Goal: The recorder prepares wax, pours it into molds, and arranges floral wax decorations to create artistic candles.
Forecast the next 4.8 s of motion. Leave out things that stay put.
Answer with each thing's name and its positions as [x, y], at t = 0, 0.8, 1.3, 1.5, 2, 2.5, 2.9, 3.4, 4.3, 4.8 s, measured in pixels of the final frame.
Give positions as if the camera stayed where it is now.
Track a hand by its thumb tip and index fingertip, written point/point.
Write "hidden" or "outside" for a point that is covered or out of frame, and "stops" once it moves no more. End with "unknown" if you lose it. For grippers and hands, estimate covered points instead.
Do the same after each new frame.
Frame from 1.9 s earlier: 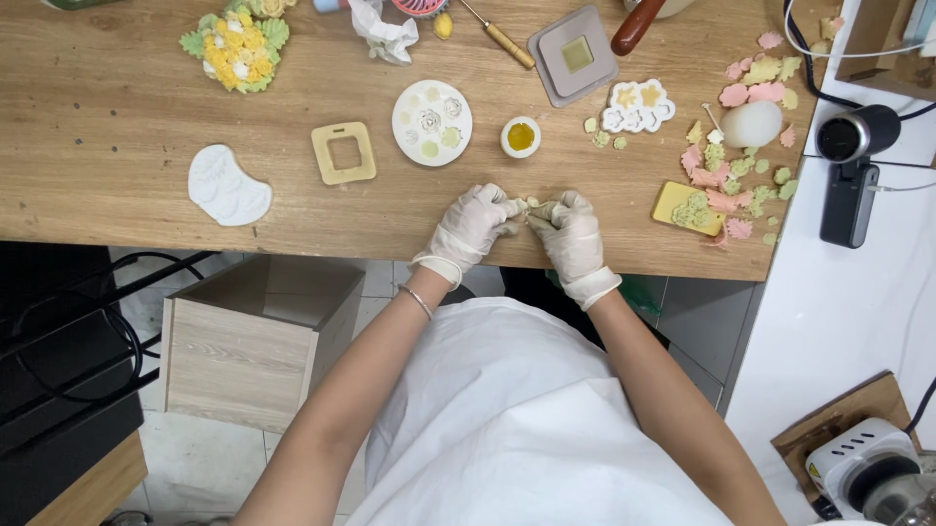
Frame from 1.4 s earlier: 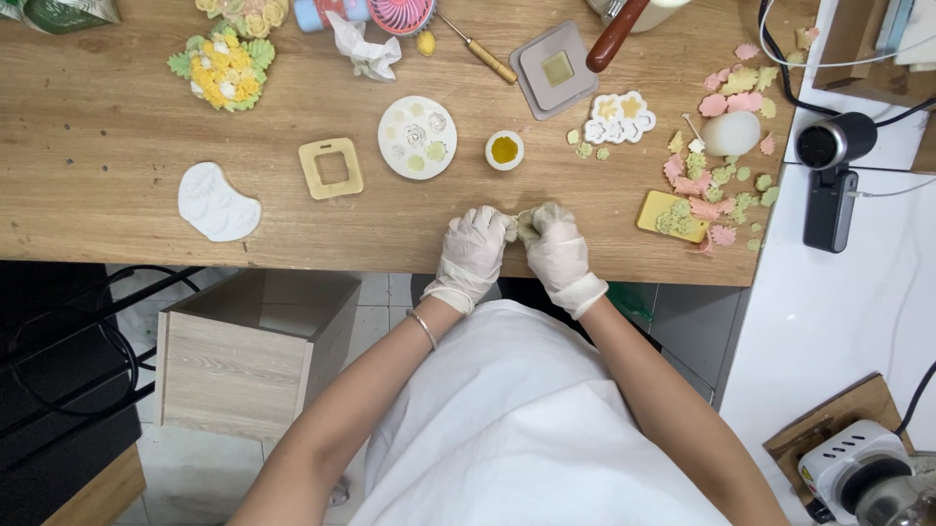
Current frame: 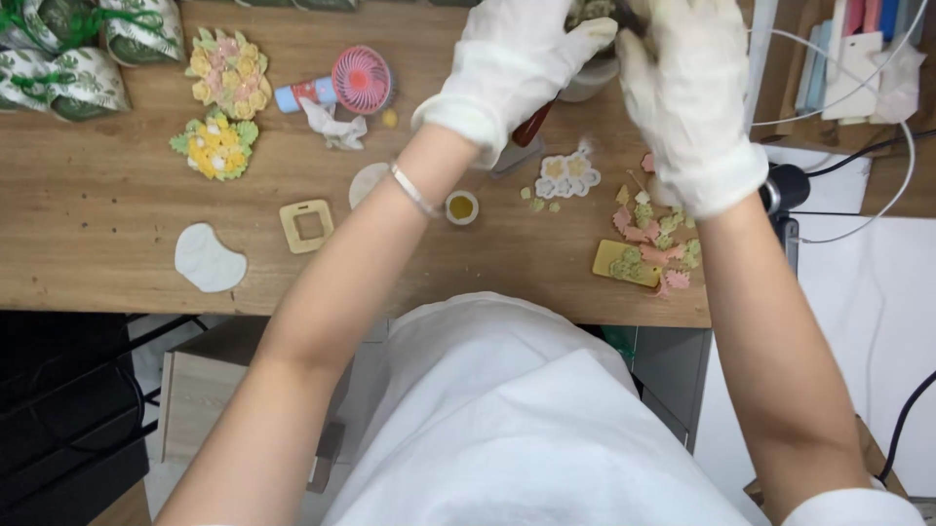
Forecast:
small white cup mold with yellow wax: [461, 207] [461, 207] [461, 207] [461, 207] [461, 207] [461, 207] [475, 204] [466, 219] [442, 214] [442, 214]
left hand: [599, 29]/[567, 13] [381, 306]/[376, 294] [362, 331]/[358, 320] [354, 331]/[349, 320] [356, 341]/[351, 330] [469, 273]/[438, 217] [483, 233]/[480, 162] [463, 242]/[470, 195] [346, 306]/[337, 271] [376, 280]/[371, 262]
right hand: [631, 38]/[631, 26] [479, 288]/[480, 258] [466, 264]/[471, 255] [468, 259]/[474, 251] [663, 26]/[662, 28] outside [642, 157]/[642, 149] [484, 276]/[484, 262] [675, 28]/[665, 51] [534, 195]/[543, 200]

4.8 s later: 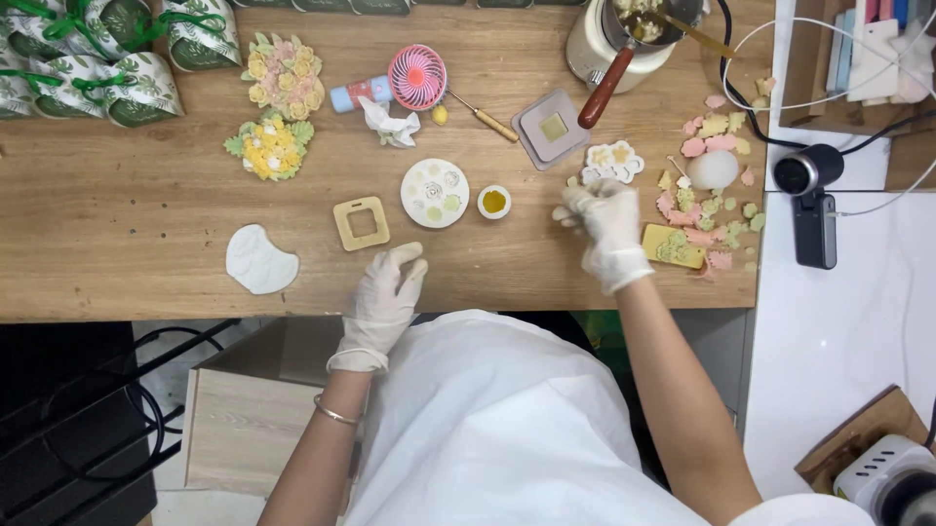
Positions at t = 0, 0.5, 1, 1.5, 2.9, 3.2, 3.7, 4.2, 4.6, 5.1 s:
left hand: [423, 267]/[416, 250] [439, 294]/[432, 280] [439, 304]/[429, 289] [435, 306]/[427, 293] [413, 319]/[404, 310] [407, 336]/[397, 325] [401, 357]/[391, 347] [424, 332]/[413, 319] [413, 346]/[402, 332] [427, 339]/[416, 328]
right hand: [570, 182]/[578, 187] [531, 176]/[556, 170] [524, 175]/[539, 172] [511, 162]/[524, 161] [641, 99]/[645, 104] [601, 96]/[626, 92] [600, 89]/[616, 91] outside [794, 21]/outside [633, 141]/[617, 128]

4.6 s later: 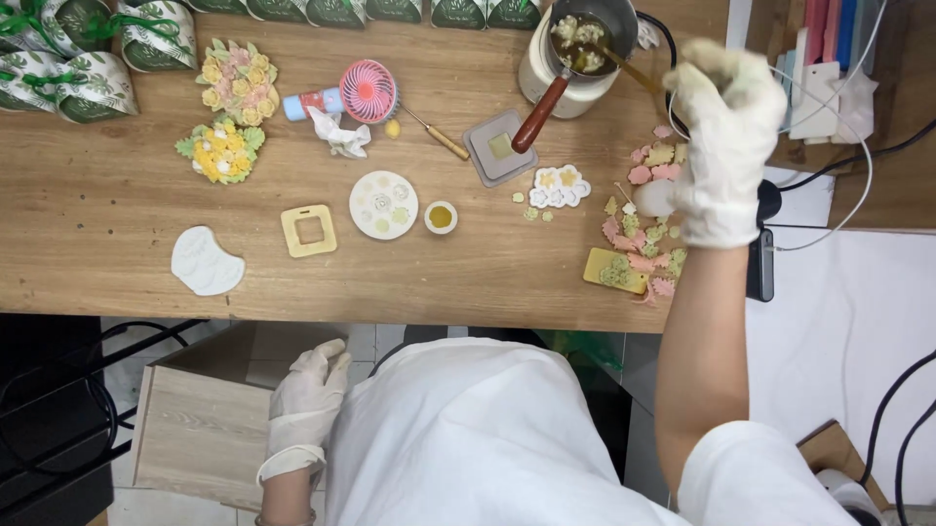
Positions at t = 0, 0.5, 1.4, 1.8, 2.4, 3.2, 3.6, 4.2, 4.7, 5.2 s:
gray square silicone mold: [499, 148] [499, 148] [499, 148] [499, 148] [499, 148] [508, 156] [513, 160] [482, 137] stops
left hand: [345, 359]/[338, 345] [358, 353]/[350, 341] [361, 359]/[352, 348] [357, 363]/[349, 351] [372, 330]/[366, 323] [367, 270]/[361, 286] [366, 272]/[362, 289] [375, 270]/[368, 288] [376, 268]/[370, 284] [375, 263]/[368, 279]
right hand: [677, 78]/[681, 60] [576, 174]/[561, 161] [553, 185]/[556, 175] [541, 158]/[547, 149] [588, 38]/[605, 27] [454, 107]/[504, 106] [453, 92]/[476, 96] [437, 40]/[445, 48] [478, 124]/[472, 102] [453, 177]/[450, 172]

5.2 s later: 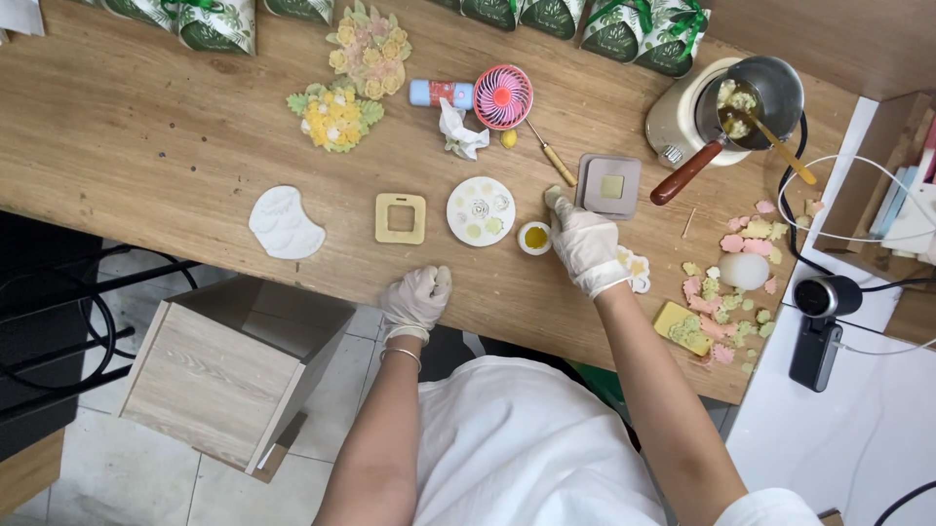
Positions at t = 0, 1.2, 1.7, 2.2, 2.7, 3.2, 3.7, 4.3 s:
right hand: [553, 209]/[551, 203] [497, 293]/[495, 284] [663, 230]/[671, 245] [762, 125]/[753, 97] [504, 309]/[504, 291] [507, 299]/[513, 300] [770, 93]/[775, 90] [515, 270]/[512, 242]

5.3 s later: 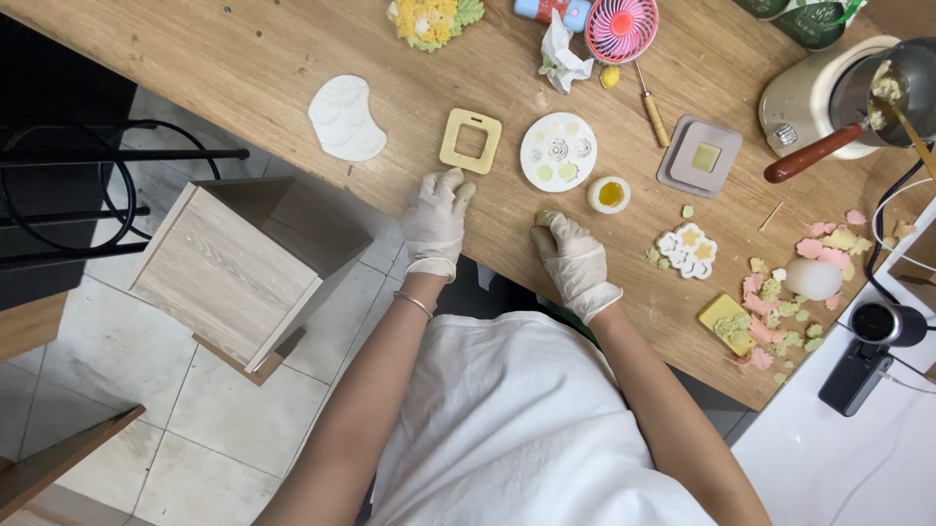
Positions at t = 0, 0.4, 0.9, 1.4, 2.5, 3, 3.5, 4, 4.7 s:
metal melting pot with wooden handle: [894, 92] [894, 92] [894, 92] [894, 92] [899, 85] [905, 87] [927, 94] outside outside
amber stirring spatula: [916, 140] [916, 140] [916, 140] [916, 140] [921, 140] [917, 126] [934, 158] stops
left hand: [473, 190]/[460, 175] [477, 189]/[461, 187] [659, 213]/[642, 224] outside [873, 170]/[824, 187] [857, 149]/[816, 163] [862, 88]/[802, 105] [507, 191]/[524, 200] [380, 261]/[388, 259]
right hand: [534, 231]/[538, 224] [538, 237]/[540, 231] [834, 257]/[825, 273] outside outside outside outside [799, 125]/[773, 117] [793, 124]/[786, 115]

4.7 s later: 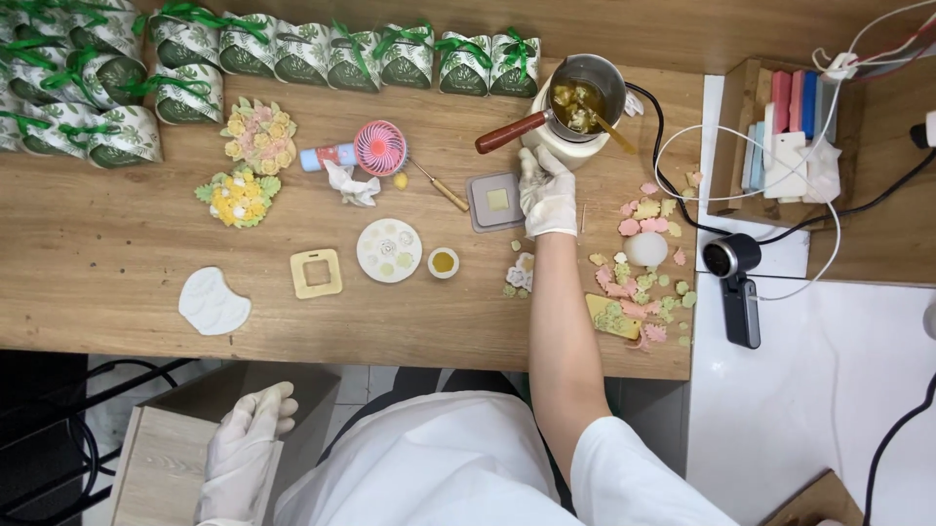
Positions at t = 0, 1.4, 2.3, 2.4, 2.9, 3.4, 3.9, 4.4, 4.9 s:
black handheld gimbal camera: [737, 289] [761, 275] [797, 266] [792, 259] [758, 238] [773, 249] [756, 247] [753, 250] [745, 256]
left hand: [276, 395]/[290, 390] [412, 316]/[409, 306] [525, 330]/[508, 317] [527, 332]/[509, 320] [518, 345]/[500, 346] [538, 333]/[514, 335] [552, 331]/[528, 326] [553, 334]/[531, 329] [566, 325]/[544, 321]
right hand: [544, 149]/[538, 146] [735, 287]/[777, 293] [767, 269]/[765, 269] [764, 263]/[763, 263] [738, 245]/[737, 247] [748, 254]/[744, 260] [728, 256]/[737, 257] [722, 262]/[729, 257] [725, 265]/[726, 263]

